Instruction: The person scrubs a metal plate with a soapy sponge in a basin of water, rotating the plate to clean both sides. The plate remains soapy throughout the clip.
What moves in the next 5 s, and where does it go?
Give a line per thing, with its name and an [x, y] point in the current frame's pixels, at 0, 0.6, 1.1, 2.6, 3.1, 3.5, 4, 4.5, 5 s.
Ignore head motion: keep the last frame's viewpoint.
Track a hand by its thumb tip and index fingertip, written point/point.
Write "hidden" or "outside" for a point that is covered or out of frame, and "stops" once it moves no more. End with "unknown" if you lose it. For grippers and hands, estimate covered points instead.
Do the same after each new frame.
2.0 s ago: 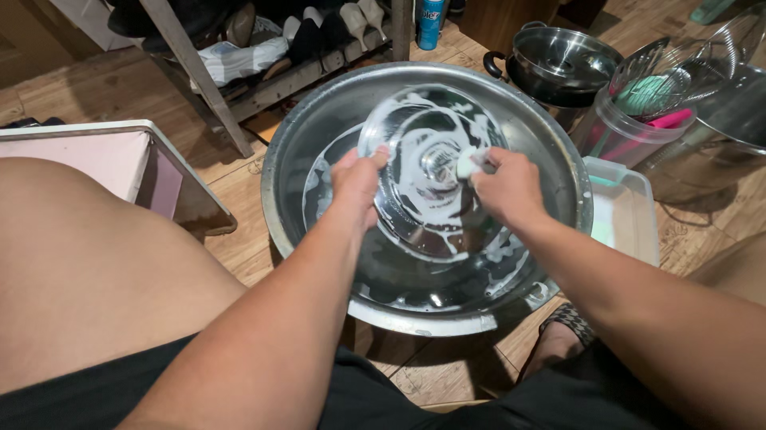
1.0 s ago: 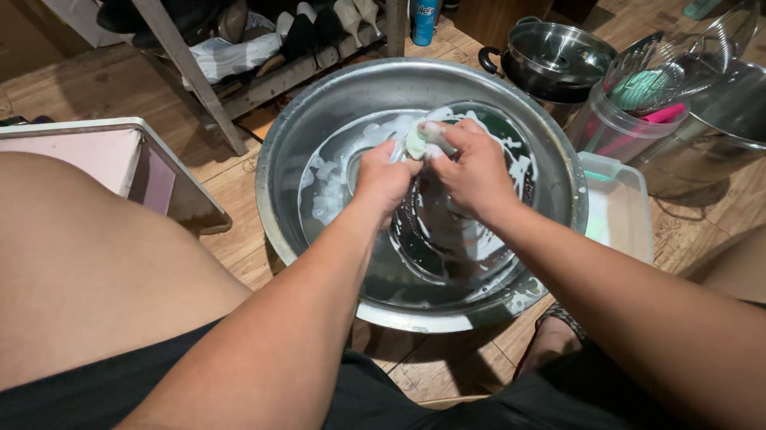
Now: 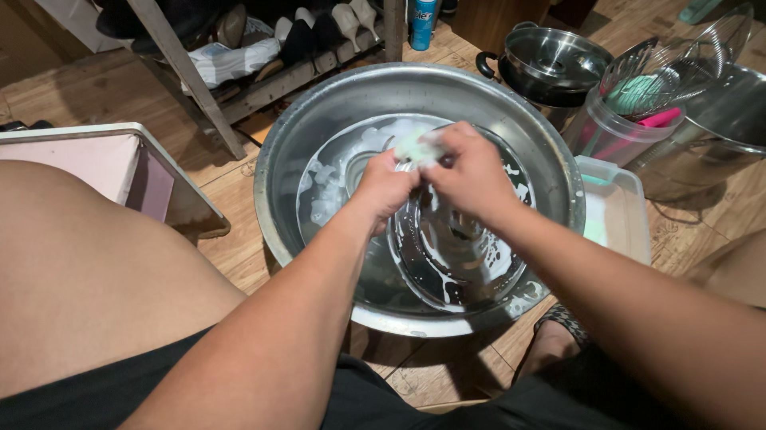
round metal plate: [461, 217] [461, 216] [458, 222] [458, 213] [457, 199] [456, 203] [457, 205] [451, 188] [452, 186]
soapy light green sponge: [415, 148] [442, 140] [455, 134] [469, 131] [444, 154] [479, 156] [441, 159] [512, 154] [507, 146]
left hand: [427, 170]/[434, 152] [435, 165]/[432, 153] [435, 168]/[433, 158] [432, 163]/[413, 145] [419, 152]/[411, 143] [424, 157]/[413, 142] [423, 157]/[406, 140] [406, 145]/[401, 138] [398, 150]/[401, 145]
right hand: [428, 166]/[426, 143] [467, 147]/[445, 128] [458, 146]/[456, 125] [469, 145]/[464, 122] [446, 174]/[442, 159] [476, 164]/[480, 153] [439, 169]/[433, 148] [503, 162]/[514, 159] [504, 158]/[505, 148]

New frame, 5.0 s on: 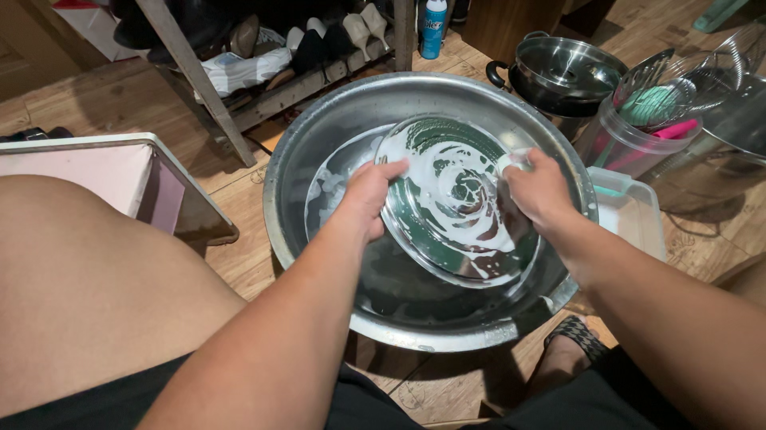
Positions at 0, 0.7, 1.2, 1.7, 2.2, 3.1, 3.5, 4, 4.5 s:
round metal plate: [458, 201] [457, 203] [465, 199] [470, 200] [469, 197] [454, 195] [469, 185] [477, 184] [465, 186]
soapy light green sponge: [513, 161] [505, 159] [509, 146] [514, 153] [513, 149] [495, 153] [514, 139] [522, 140] [506, 141]
left hand: [404, 165]/[407, 160] [376, 148]/[422, 164] [393, 152]/[431, 162] [400, 155]/[439, 161] [401, 149]/[440, 152] [381, 145]/[421, 150] [397, 132]/[447, 139] [403, 130]/[448, 138] [391, 137]/[434, 143]
right hand: [511, 173]/[512, 163] [506, 171]/[508, 162] [507, 150]/[505, 140] [511, 159]/[506, 148] [512, 154]/[510, 144] [493, 156]/[489, 149] [515, 139]/[513, 136] [524, 143]/[520, 135] [506, 146]/[504, 138]

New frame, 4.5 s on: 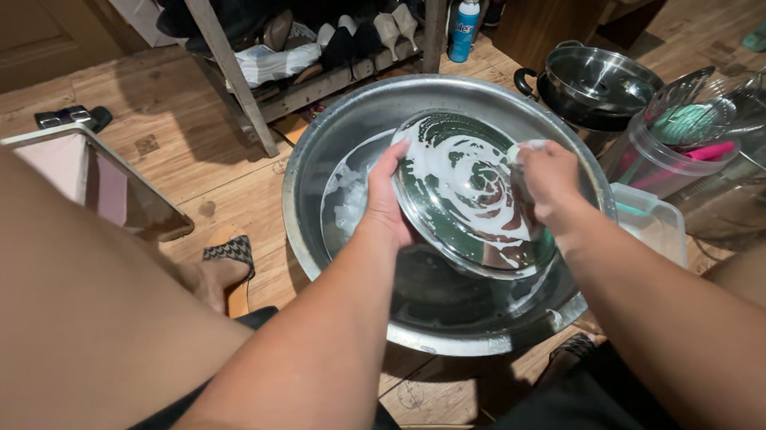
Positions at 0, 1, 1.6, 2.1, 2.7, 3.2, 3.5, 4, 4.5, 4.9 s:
round metal plate: [474, 193] [455, 193] [440, 174] [428, 176] [450, 180] [436, 175] [435, 165] [428, 183] [425, 180] [412, 176]
soapy light green sponge: [521, 152] [486, 170] [482, 173] [431, 184] [476, 158] [473, 188] [469, 170] [422, 191] [412, 199] [411, 207]
left hand: [403, 140]/[446, 148] [410, 190]/[429, 185] [396, 166]/[416, 171] [389, 160]/[422, 155] [410, 154]/[441, 162] [376, 143]/[421, 140] [377, 137]/[425, 136] [380, 147]/[430, 148] [371, 147]/[414, 149] [358, 150]/[400, 144]
right hand: [520, 156]/[519, 148] [487, 179]/[486, 166] [485, 184]/[484, 172] [436, 200]/[426, 181] [478, 167]/[472, 146] [470, 190]/[471, 186] [472, 181]/[474, 163] [423, 204]/[414, 181] [409, 213]/[403, 197] [415, 219]/[408, 207]

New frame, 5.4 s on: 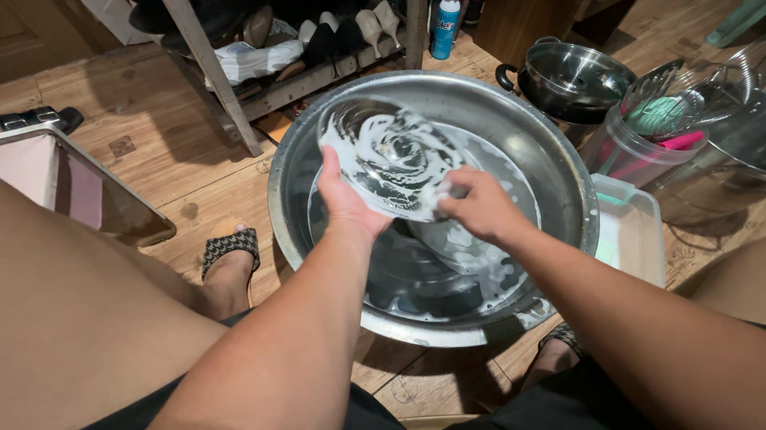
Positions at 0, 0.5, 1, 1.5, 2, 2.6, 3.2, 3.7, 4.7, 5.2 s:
round metal plate: [395, 158] [422, 171] [420, 157] [425, 167] [401, 156] [409, 159] [413, 168] [419, 163] [421, 166] [446, 158]
soapy light green sponge: [440, 195] [410, 194] [434, 176] [471, 177] [440, 194] [437, 196] [444, 188] [502, 165] [502, 166] [521, 145]
left hand: [326, 144]/[375, 128] [364, 141]/[411, 139] [367, 132]/[412, 129] [353, 140]/[396, 132] [326, 141]/[373, 126] [333, 142]/[378, 127] [343, 142]/[389, 131] [333, 140]/[381, 130] [342, 138]/[391, 136] [403, 184]/[425, 172]
right hand: [439, 202]/[439, 197] [415, 210]/[405, 193] [434, 187]/[434, 173] [466, 186]/[470, 177] [433, 206]/[436, 202] [437, 209]/[436, 203] [446, 201]/[443, 192] [495, 173]/[498, 169] [501, 171]/[501, 171] [521, 150]/[521, 146]

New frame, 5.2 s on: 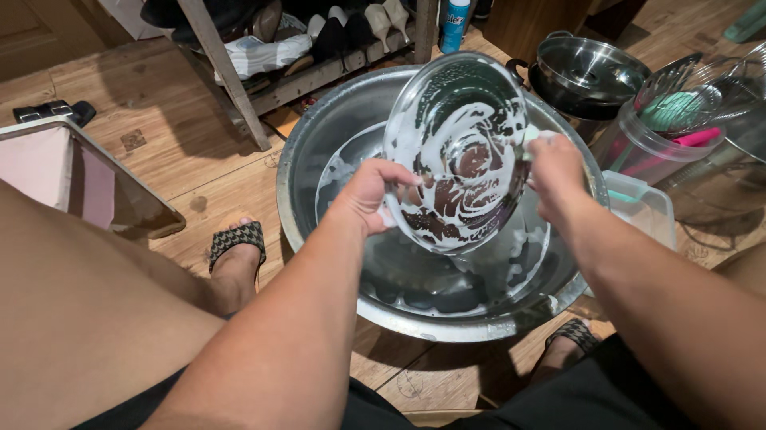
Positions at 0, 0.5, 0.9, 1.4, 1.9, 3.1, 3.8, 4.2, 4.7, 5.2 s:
round metal plate: [456, 153] [474, 168] [477, 194] [469, 198] [454, 184] [437, 165] [439, 151] [440, 127] [434, 155] [437, 195]
soapy light green sponge: [533, 140] [544, 111] [480, 112] [429, 152] [446, 173] [480, 172] [532, 157] [546, 103] [537, 114] [464, 191]
left hand: [412, 179]/[434, 166] [428, 198]/[443, 176] [440, 206]/[447, 182] [441, 201]/[452, 172] [423, 181]/[426, 153] [395, 159]/[393, 143] [395, 163]/[396, 157] [367, 144]/[390, 156] [350, 170]/[374, 156] [378, 176]/[396, 174]
right hand: [533, 145]/[532, 141] [543, 122]/[545, 108] [478, 123]/[481, 104] [432, 158]/[426, 144] [450, 187]/[448, 174] [472, 180]/[483, 175] [528, 151]/[517, 148] [536, 108]/[531, 93] [530, 130]/[526, 107] [474, 199]/[457, 182]

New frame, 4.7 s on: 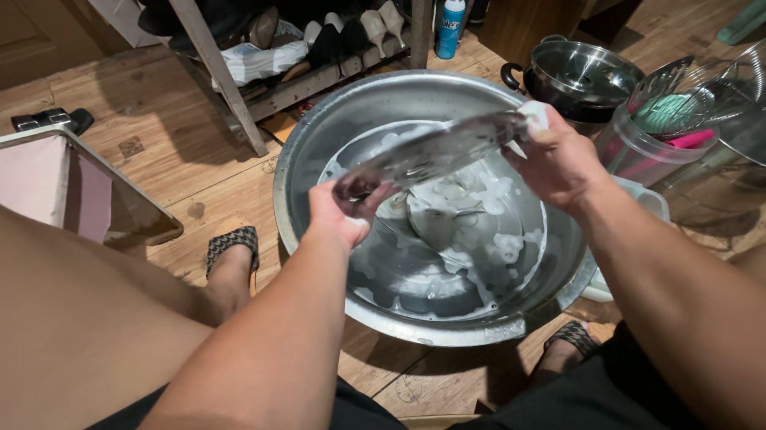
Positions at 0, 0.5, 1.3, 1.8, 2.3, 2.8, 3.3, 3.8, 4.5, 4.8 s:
round metal plate: [431, 158] [434, 197] [478, 203] [477, 204] [472, 196] [478, 206] [460, 184] [453, 179] [459, 168] [455, 160]
soapy light green sponge: [533, 117] [461, 193] [432, 153] [418, 166] [405, 169] [428, 160] [423, 167] [411, 152] [406, 155] [400, 152]
left hand: [347, 172]/[371, 158] [375, 178]/[393, 176] [417, 178]/[429, 173] [417, 188]/[428, 185] [413, 188]/[417, 175] [422, 183]/[425, 178] [411, 183]/[410, 178] [405, 176]/[402, 169] [404, 174]/[405, 165] [406, 168]/[412, 152]
right hand: [525, 133]/[522, 110] [471, 201]/[454, 184] [445, 175]/[427, 156] [428, 186]/[406, 160] [418, 180]/[401, 161] [427, 171]/[441, 146] [438, 176]/[419, 153] [420, 150]/[416, 142] [418, 159]/[409, 153] [413, 165]/[410, 148]

